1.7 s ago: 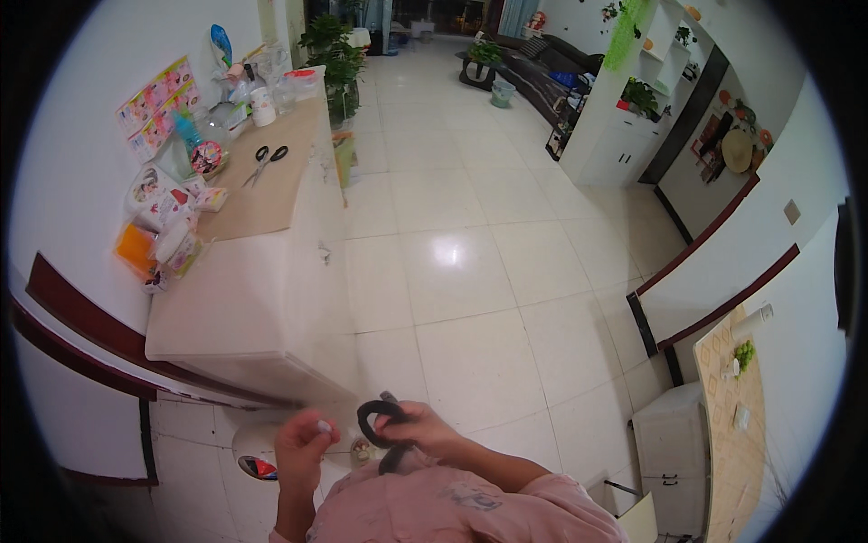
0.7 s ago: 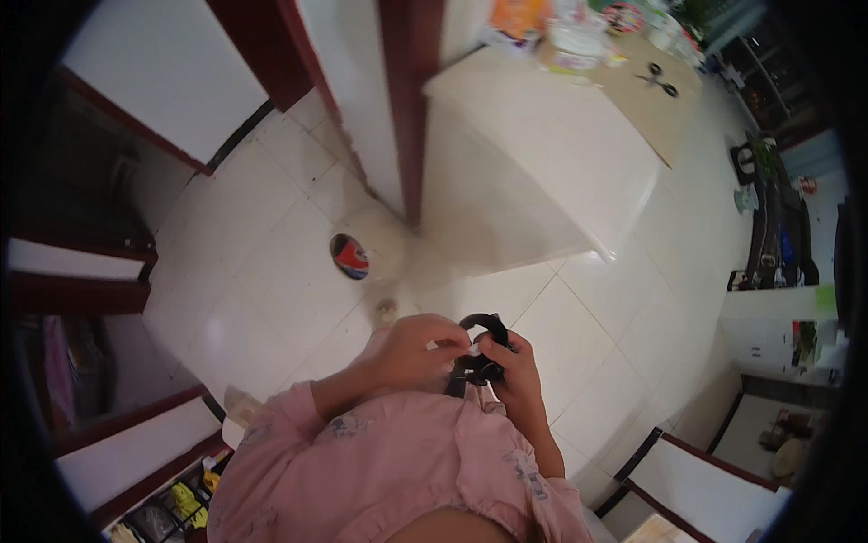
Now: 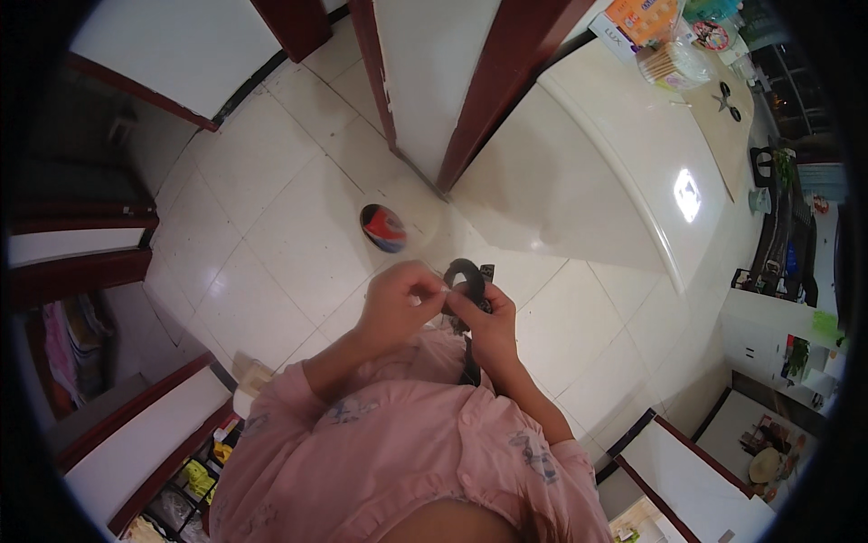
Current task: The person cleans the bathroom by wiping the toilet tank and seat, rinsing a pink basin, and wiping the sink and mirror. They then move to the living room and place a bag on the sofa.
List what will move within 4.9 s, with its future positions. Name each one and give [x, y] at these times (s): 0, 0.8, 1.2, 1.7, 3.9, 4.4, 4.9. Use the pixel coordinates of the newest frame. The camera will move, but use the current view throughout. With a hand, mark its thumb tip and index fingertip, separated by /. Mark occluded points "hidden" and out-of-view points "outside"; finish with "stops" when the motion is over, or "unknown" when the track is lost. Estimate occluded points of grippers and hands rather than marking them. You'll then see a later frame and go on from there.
bunch of keys with black ring: [468, 288] [507, 322] [485, 330] [472, 341] [664, 468] [695, 442] [687, 446]
left hand: [440, 296]/[434, 288] [380, 257]/[378, 258] [381, 234]/[379, 235] [461, 308]/[480, 316] unknown
right hand: [453, 297]/[452, 295] [505, 315]/[504, 312] [487, 324]/[487, 322] [477, 336]/[472, 330] [664, 472]/[663, 469] [697, 447]/[695, 443] [685, 454]/[684, 450]

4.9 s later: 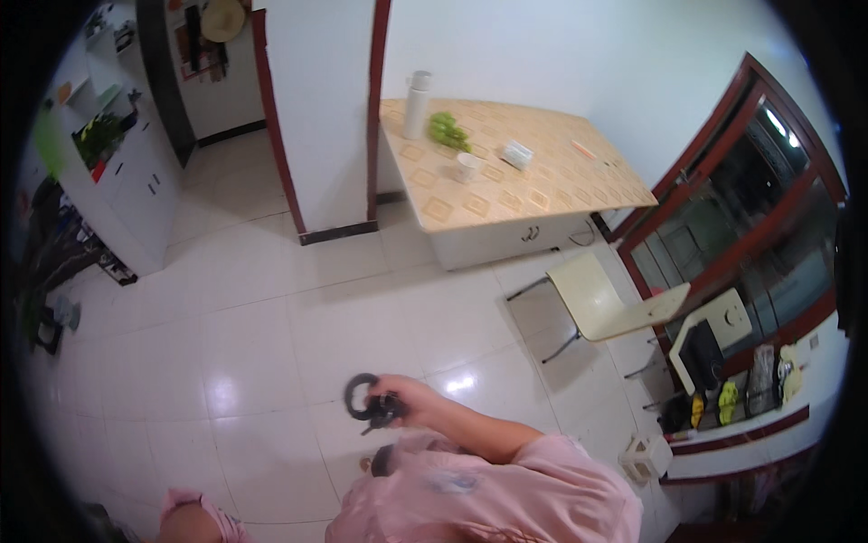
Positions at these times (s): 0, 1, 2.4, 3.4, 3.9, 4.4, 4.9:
bunch of keys with black ring: [372, 403] [324, 359] [98, 370] [53, 334] [42, 331] [28, 292] [24, 293]
right hand: [378, 386]/[375, 392] [321, 351]/[318, 357] [84, 351]/[88, 360] [47, 331]/[52, 334] [34, 309]/[37, 312] [38, 285]/[40, 285] [33, 272]/[34, 273]

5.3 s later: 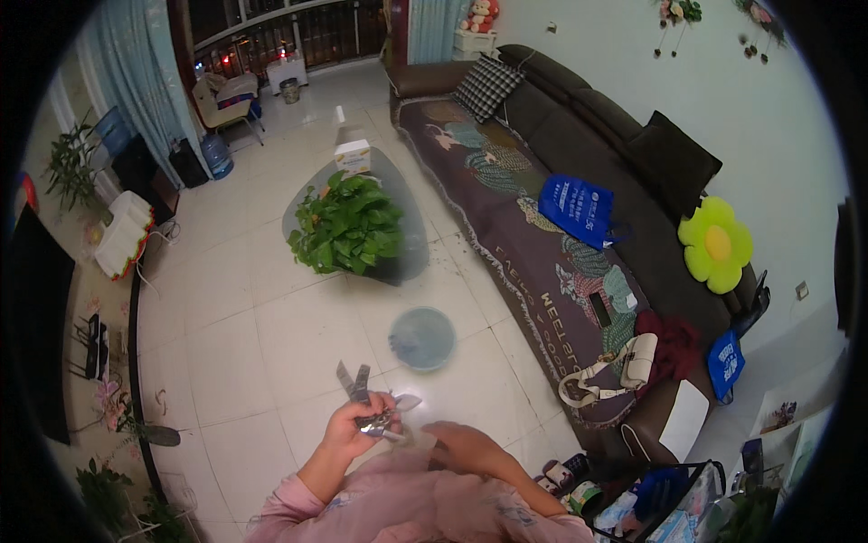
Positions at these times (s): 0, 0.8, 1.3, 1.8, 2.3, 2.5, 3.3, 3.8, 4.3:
bunch of keys with black ring: [370, 415] [551, 290] [561, 257] [587, 230] [630, 289] [635, 287] [598, 285] [522, 236] [531, 252]
cream handbag with strap: [636, 361] [636, 361] [636, 361] [636, 361] [641, 354] [642, 355] [659, 350] [649, 336] [649, 336]
left hand: [368, 409]/[374, 412] [548, 285]/[547, 286] [560, 250]/[559, 252] [588, 225]/[587, 226] [630, 286]/[630, 287] [635, 284]/[635, 284] [600, 285]/[601, 286] [523, 232]/[522, 233] [531, 249]/[531, 251]
right hand: [433, 451]/[427, 432] [572, 338]/[572, 336] [569, 368]/[571, 372] [587, 377]/[594, 381] [626, 375]/[643, 377] [627, 377]/[637, 378] [628, 347]/[633, 349] [595, 264]/[600, 268] [577, 236]/[580, 240]

